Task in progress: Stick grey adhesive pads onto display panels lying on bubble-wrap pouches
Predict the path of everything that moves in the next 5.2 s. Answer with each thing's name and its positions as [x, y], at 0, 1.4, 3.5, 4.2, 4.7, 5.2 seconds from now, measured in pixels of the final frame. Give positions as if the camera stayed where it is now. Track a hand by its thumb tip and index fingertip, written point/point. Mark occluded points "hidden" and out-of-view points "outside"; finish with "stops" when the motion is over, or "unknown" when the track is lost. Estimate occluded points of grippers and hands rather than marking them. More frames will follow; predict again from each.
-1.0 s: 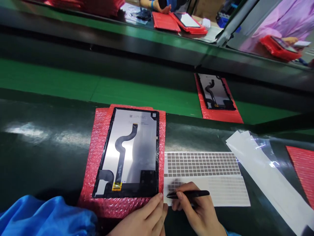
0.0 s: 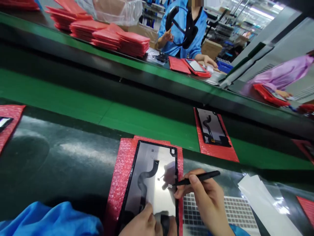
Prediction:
black tweezers: [196, 178] [156, 152] hidden [242, 210] [264, 226] [263, 225]
display panel on red bubble-wrap pouch: [151, 187] [151, 187] [152, 123] [140, 132] stops
display panel on red bubble-wrap pouch: [212, 127] [212, 127] [212, 127] [159, 112] [164, 112] [143, 181]
small grey adhesive pad: [165, 187] [135, 161] hidden hidden hidden hidden
left hand: [160, 230]/[164, 220] [144, 207]/[160, 197] [131, 98]/[129, 98] [156, 114]/[152, 113] [168, 110]/[164, 109] outside/[124, 170]
right hand: [190, 173]/[185, 179] [147, 149]/[146, 155] unknown

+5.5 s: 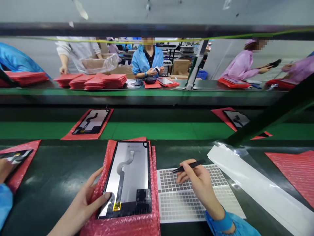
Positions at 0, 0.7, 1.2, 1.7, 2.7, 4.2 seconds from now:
black tweezers: [189, 166] [173, 179] [172, 179] [170, 159] [159, 149] [178, 198]
display panel on red bubble-wrap pouch: [128, 179] [129, 177] [129, 177] [129, 171] stops
left hand: [111, 187]/[106, 166] [162, 220]/[164, 203] [162, 219]/[165, 204] [159, 202]/[155, 192] [139, 182]/[148, 169] outside
right hand: [182, 161]/[180, 166] [164, 177]/[167, 182] [164, 176]/[166, 182] [164, 156]/[165, 162] [155, 148]/[155, 152] [172, 197]/[171, 198]

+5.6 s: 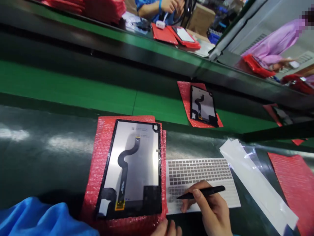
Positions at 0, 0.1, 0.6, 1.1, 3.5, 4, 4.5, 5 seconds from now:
black tweezers: [202, 193] [203, 179] [143, 131] [134, 126] hidden hidden [213, 165] [215, 163]
display panel on red bubble-wrap pouch: [132, 168] [132, 168] [132, 168] [132, 168] [102, 71] [65, 65] stops
display panel on red bubble-wrap pouch: [203, 106] [203, 106] [203, 106] [203, 106] [203, 106] [153, 97] [156, 97] [131, 166]
small grey adhesive pad: hidden [171, 185] [118, 141] [113, 138] hidden hidden hidden hidden
left hand: [163, 214]/[167, 201] [159, 202]/[163, 191] [141, 176]/[148, 167] [138, 174]/[132, 174] [91, 56]/[88, 55] [145, 91]/[141, 91] [145, 85]/[143, 84] [111, 183]/[100, 148]
right hand: [195, 188]/[189, 194] [192, 174]/[184, 180] [132, 127]/[133, 134] [123, 123]/[126, 132] unknown

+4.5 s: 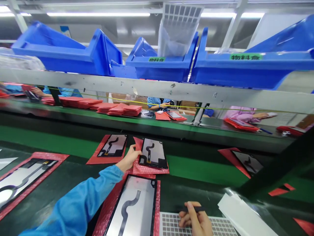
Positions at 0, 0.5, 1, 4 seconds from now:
black tweezers: [192, 209] [193, 206] [177, 206] [171, 198]
display panel on red bubble-wrap pouch: [154, 153] [130, 215] [133, 214] outside
left hand: [143, 147]/[142, 147] [111, 215]/[109, 191] [133, 234]/[142, 222] outside/[152, 218]
right hand: [189, 200]/[186, 204] [188, 199]/[186, 204] [170, 202]/[170, 209] [168, 195]/[164, 201]

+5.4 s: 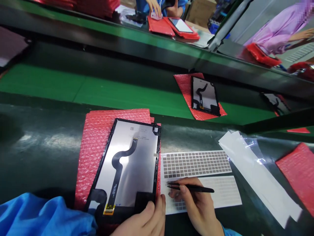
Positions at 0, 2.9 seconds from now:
black tweezers: [191, 188] [135, 129]
right hand: [181, 186]/[178, 183] [122, 127]/[126, 134]

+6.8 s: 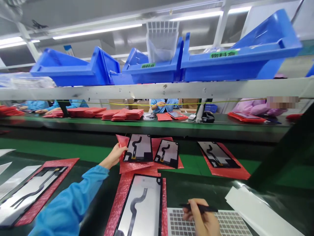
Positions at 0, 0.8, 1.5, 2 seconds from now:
black tweezers: [200, 208] [187, 206] [184, 193] [180, 201]
display panel on red bubble-wrap pouch: [139, 148] [154, 213] [139, 225] [137, 213]
left hand: [129, 143]/[129, 143] [127, 199]/[126, 179] [127, 211]/[127, 184] outside
right hand: [192, 200]/[188, 204] [172, 201]/[177, 206] [174, 185]/[174, 186] [178, 194]/[180, 203]

